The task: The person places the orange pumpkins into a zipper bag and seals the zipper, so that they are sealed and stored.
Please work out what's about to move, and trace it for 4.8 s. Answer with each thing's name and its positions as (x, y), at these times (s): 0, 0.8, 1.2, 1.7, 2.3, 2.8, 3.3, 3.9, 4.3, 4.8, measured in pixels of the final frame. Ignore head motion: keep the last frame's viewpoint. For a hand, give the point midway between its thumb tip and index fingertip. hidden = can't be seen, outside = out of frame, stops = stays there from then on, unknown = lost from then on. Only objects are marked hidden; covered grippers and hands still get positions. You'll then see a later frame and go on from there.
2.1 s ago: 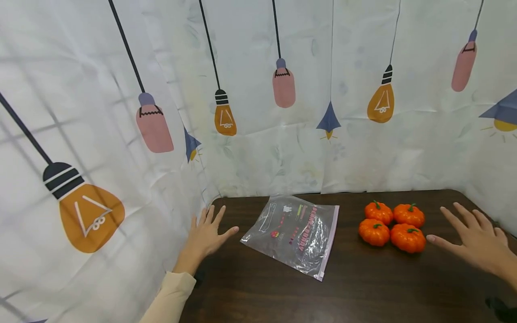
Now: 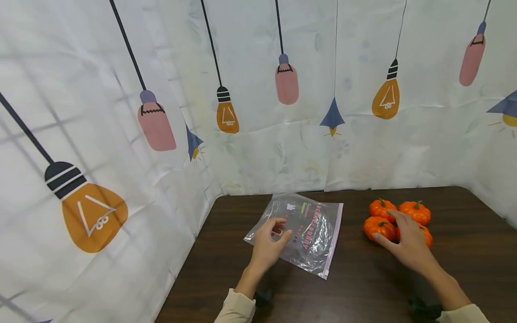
clear zipper bag with pink print: (299, 231) (299, 231) (299, 231) (299, 231) (301, 226) (302, 222) (301, 222) (301, 220) (301, 217) (299, 212)
small orange pumpkin: (379, 229) (379, 229) (379, 229) (371, 228) (367, 228) (367, 229) (367, 229) (366, 227) (364, 225) (363, 222)
left hand: (283, 229) (310, 249) (318, 253) (323, 261) (315, 264) (309, 261) (307, 260) (305, 256) (303, 250) (301, 243)
right hand: (377, 224) (367, 226) (366, 226) (364, 226) (360, 226) (359, 228) (361, 231) (360, 229) (358, 226) (356, 224)

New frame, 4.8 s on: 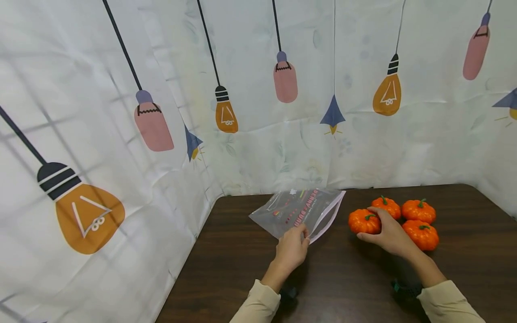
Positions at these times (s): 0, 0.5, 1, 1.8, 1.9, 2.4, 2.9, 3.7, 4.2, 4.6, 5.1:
clear zipper bag with pink print: (298, 212) (300, 212) (301, 214) (305, 214) (308, 214) (308, 214) (308, 215) stops
small orange pumpkin: (364, 222) (359, 221) (349, 226) (343, 231) (343, 232) (344, 232) (343, 231) (340, 230) (338, 225) (334, 223) (329, 221)
left hand: (301, 243) (304, 243) (306, 245) (311, 243) stops
right hand: (357, 223) (353, 222) (344, 227) (338, 232) (338, 232) (340, 232) (339, 233) (341, 234) (341, 231) stops

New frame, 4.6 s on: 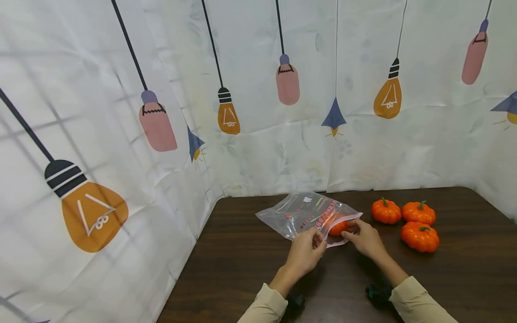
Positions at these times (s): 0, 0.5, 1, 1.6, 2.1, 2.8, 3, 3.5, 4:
right hand: (339, 232) (339, 233) (355, 226) (386, 214) (411, 216) (424, 224) (423, 226) (421, 231) (422, 234)

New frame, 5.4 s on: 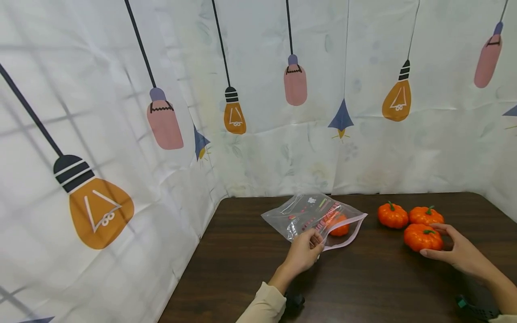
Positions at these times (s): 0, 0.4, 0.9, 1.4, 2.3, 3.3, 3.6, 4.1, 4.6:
small orange pumpkin: (422, 239) (420, 234) (413, 233) (403, 234) (378, 237) (353, 241) (348, 241) (343, 240) (338, 241)
right hand: (425, 236) (423, 233) (415, 232) (403, 233) (375, 236) (352, 241) (346, 241) (340, 241) (335, 241)

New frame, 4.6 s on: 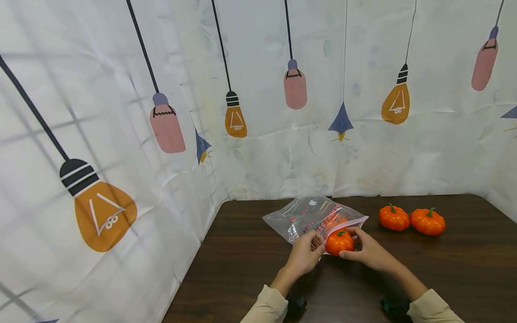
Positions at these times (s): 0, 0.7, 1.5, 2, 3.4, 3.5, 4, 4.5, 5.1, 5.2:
small orange pumpkin: (339, 243) (338, 240) (334, 238) (331, 238) (318, 231) stops
right hand: (337, 243) (333, 240) (335, 239) (332, 242) (341, 236) (345, 234) (361, 223) (375, 219) (386, 213) (387, 212)

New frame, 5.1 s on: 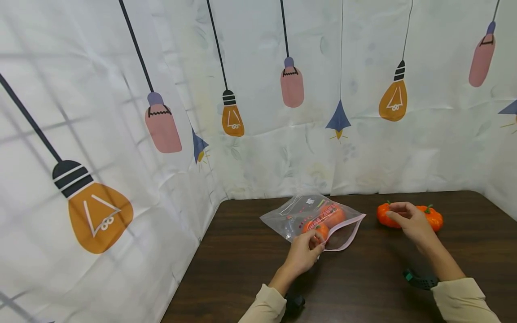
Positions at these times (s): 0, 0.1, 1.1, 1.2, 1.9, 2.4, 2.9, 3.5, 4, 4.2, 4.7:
right hand: (383, 211) (385, 210) (386, 208) (385, 209) (383, 215) (383, 217) stops

